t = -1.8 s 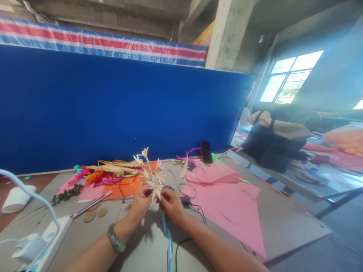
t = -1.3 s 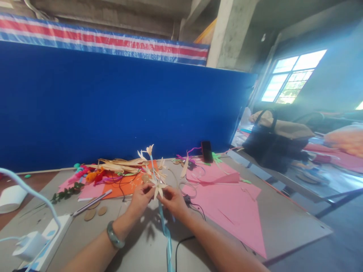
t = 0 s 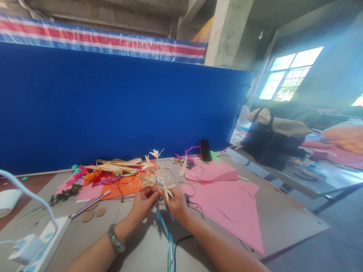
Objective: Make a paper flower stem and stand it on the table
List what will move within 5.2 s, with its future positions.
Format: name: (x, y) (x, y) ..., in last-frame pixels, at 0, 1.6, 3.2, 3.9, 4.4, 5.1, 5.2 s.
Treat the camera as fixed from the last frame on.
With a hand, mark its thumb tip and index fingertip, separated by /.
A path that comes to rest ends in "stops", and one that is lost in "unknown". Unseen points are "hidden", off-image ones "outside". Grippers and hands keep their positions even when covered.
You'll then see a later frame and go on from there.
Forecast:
cream paper flower stem with light blue wrapping strip: (158, 178) (145, 176) (140, 175) (144, 172) (139, 176) (133, 175) (134, 175)
right hand: (160, 190)/(160, 194) (153, 199)/(152, 203) (151, 204)/(151, 208) (153, 204)/(153, 207) (151, 206)/(153, 203) (155, 196)/(158, 202) (155, 197)/(159, 202)

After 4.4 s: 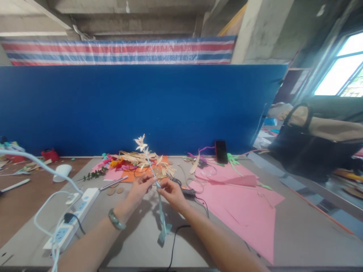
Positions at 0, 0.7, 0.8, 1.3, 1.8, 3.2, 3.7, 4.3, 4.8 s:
cream paper flower stem with light blue wrapping strip: (150, 164) (146, 163) (146, 163) (148, 164) (147, 166) (145, 170) stops
black hot glue gun: (188, 193) (188, 193) (188, 193) (188, 193) (188, 193) (177, 169) (162, 179) (163, 179) (163, 176)
left hand: (157, 177)/(154, 181) (156, 177)/(154, 181) (155, 177)/(154, 181) (158, 179)/(155, 184) (158, 181)/(155, 185) (152, 185)/(150, 187) (154, 183)/(151, 187) (154, 182)/(150, 187) (151, 180)/(148, 185)
right hand: (157, 189)/(160, 188) (162, 182)/(164, 188) (161, 182)/(165, 188) (163, 183)/(164, 185) (163, 181)/(165, 186) (183, 177)/(181, 174) (154, 191)/(161, 182) (159, 187)/(164, 182) (163, 183)/(166, 190)

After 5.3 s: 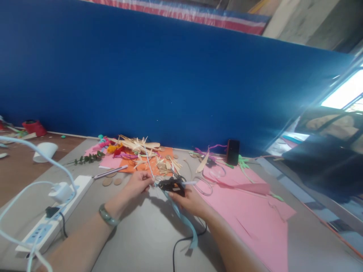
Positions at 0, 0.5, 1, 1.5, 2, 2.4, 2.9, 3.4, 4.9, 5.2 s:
black hot glue gun: (172, 186) (171, 185) (170, 186) (170, 187) (170, 186) (170, 186) (170, 186) (170, 187) (196, 190) (196, 190)
right hand: (169, 192)/(170, 194) (170, 192)/(168, 195) (169, 192)/(165, 190) (169, 192)/(165, 189) (169, 191)/(165, 188) (169, 192)/(164, 187) (169, 192)/(164, 186) (169, 192)/(164, 188) (165, 193)/(167, 193) (165, 195)/(163, 185)

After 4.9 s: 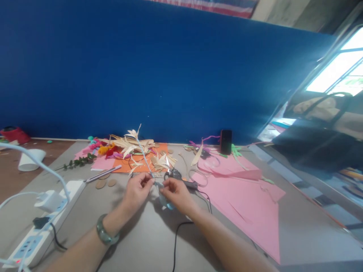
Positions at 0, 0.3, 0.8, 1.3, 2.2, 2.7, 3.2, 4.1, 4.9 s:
left hand: (153, 179)/(151, 183) (153, 178)/(151, 182) (158, 182)/(155, 187) (158, 182)/(154, 186) (158, 183)/(156, 186) (159, 183)/(156, 187) (158, 181)/(153, 184) (159, 186)/(154, 188) (161, 185)/(154, 184)
right hand: (159, 189)/(162, 189) (159, 192)/(158, 182) (162, 181)/(165, 187) (161, 184)/(164, 191) (161, 186)/(164, 193) (161, 184)/(165, 191) (164, 180)/(163, 191) (162, 188)/(163, 194) (159, 187)/(162, 192)

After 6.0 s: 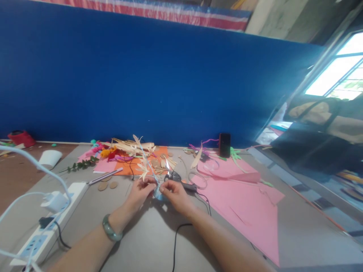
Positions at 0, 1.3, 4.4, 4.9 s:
cream paper flower stem with light blue wrapping strip: (147, 162) (144, 160) (143, 162) (140, 167)
right hand: (160, 187)/(162, 192) (192, 164)/(191, 164) (164, 185)/(166, 191) (163, 186)/(166, 193)

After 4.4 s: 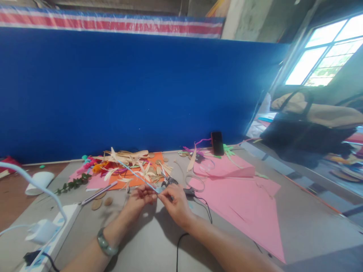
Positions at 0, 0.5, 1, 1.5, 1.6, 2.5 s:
cream paper flower stem with light blue wrapping strip: (135, 173) (132, 179) (136, 175) (137, 172) (140, 171) (151, 171)
left hand: (157, 196)/(155, 191) (156, 194)/(154, 199) (155, 191)/(152, 199) (154, 190)/(151, 195) (155, 190)/(151, 196) (158, 197)/(153, 200)

